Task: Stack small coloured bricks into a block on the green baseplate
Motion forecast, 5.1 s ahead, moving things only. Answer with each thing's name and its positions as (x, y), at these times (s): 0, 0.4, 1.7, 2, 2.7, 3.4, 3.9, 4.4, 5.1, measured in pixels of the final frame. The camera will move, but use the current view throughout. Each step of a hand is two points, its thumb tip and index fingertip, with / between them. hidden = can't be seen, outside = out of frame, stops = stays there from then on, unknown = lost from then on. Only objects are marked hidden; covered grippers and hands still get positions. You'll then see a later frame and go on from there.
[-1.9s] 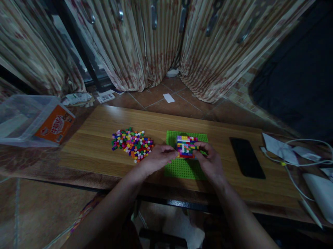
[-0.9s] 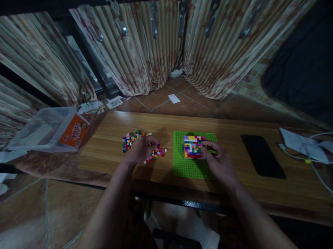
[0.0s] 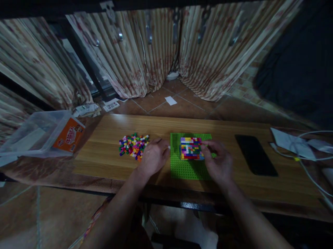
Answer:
small white brick: (169, 147) (189, 155) (184, 150) hidden hidden hidden hidden hidden hidden
left hand: (168, 149)/(169, 150) (191, 156)/(192, 155) (183, 152)/(184, 152) (180, 152)/(181, 152) (132, 135)/(128, 132) (136, 138)/(142, 136) (129, 135)/(139, 134) (127, 136)/(130, 133) (122, 138)/(126, 136)
right hand: (202, 146)/(200, 146) (192, 156)/(190, 156) (201, 154)/(202, 153) (200, 154)/(204, 153) unknown

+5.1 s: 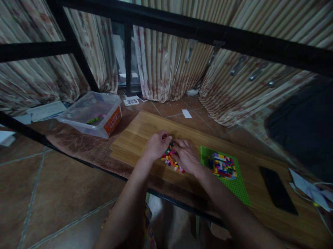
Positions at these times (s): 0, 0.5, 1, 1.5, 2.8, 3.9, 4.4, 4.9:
small pink brick: hidden (209, 147) (226, 157) (236, 164) hidden hidden hidden hidden
small yellow brick: hidden hidden hidden hidden hidden (196, 159) (243, 172) (234, 172)
left hand: (171, 137)/(171, 135) (212, 150)/(208, 154) (225, 158)/(219, 166) (235, 166)/(229, 171) (174, 151)/(172, 157) (176, 152)/(175, 153) (206, 160)/(204, 161) (219, 166)/(221, 162)
right hand: (174, 154)/(172, 152) (210, 150)/(205, 146) (227, 157)/(220, 160) (244, 160)/(236, 165) (187, 155)/(183, 155) (198, 159)/(195, 162) (249, 174)/(245, 174) (237, 172)/(232, 172)

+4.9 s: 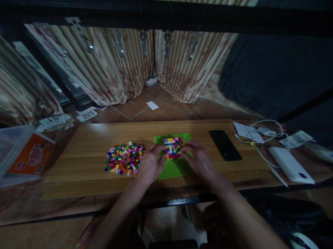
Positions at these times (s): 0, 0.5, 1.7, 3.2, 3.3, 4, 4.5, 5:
left hand: (164, 155)/(167, 150) (173, 163)/(177, 155) (169, 159)/(174, 154) (176, 158)/(177, 155) (176, 159)/(177, 155) (181, 166)/(180, 155) stops
right hand: (182, 153)/(179, 154) (183, 152)/(182, 153) (181, 166)/(178, 167) (183, 153)/(181, 154) (185, 151)/(183, 151) (182, 152)/(182, 151) stops

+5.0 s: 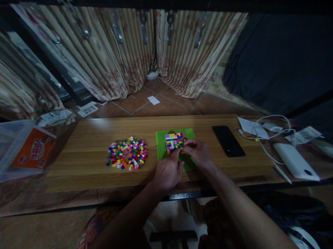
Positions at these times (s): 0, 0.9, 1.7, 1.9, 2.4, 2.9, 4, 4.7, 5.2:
small yellow brick: hidden hidden (144, 160) (149, 154) (175, 151) (169, 146) hidden hidden hidden
left hand: (182, 163)/(181, 150) (138, 156)/(141, 159) (140, 162)/(145, 161) (148, 155)/(151, 156) (175, 152)/(176, 151) (170, 148)/(170, 147) (165, 153)/(169, 153) (167, 162)/(169, 157) (168, 161)/(170, 156)
right hand: (183, 147)/(183, 145) (183, 147)/(184, 146) (183, 144)/(183, 144) (186, 141)/(185, 142) (178, 148)/(175, 147) (182, 144)/(180, 146) (170, 151)/(169, 151) (172, 156)/(167, 151) (172, 158)/(166, 152)

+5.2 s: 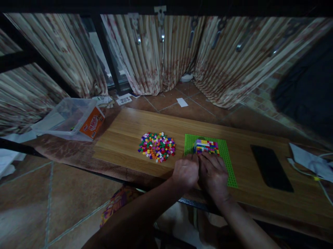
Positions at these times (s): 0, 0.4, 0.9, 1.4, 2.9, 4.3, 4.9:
left hand: (195, 165)/(197, 161) (172, 150)/(172, 150) (165, 147)/(166, 149) (201, 159)/(195, 163) (197, 158)/(199, 156) (167, 141)/(172, 139) (166, 142)/(169, 142)
right hand: (201, 163)/(196, 155) (205, 160)/(202, 154) (213, 156)/(208, 152) (196, 164)/(193, 159) (203, 155)/(202, 154) (207, 155)/(204, 155) (207, 155)/(204, 155)

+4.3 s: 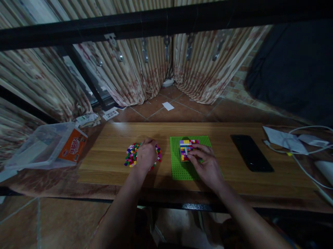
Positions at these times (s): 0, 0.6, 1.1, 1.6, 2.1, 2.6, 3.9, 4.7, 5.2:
small blue brick: hidden hidden hidden (188, 160) (208, 150) (194, 157) (186, 157) hidden hidden
left hand: (152, 149)/(158, 145) (152, 150)/(156, 149) (158, 147)/(161, 147) (189, 160)/(188, 151) (180, 152)/(180, 150) (179, 156)/(182, 155) (183, 162)/(188, 162) (177, 158)/(181, 160) (172, 158)/(176, 159)
right hand: (189, 156)/(188, 156) (190, 156)/(188, 156) (200, 149)/(197, 150) (188, 164)/(183, 157) (201, 153)/(204, 152) (194, 160)/(190, 154) (189, 159)/(186, 157) (189, 152)/(195, 142) (187, 154)/(195, 141)

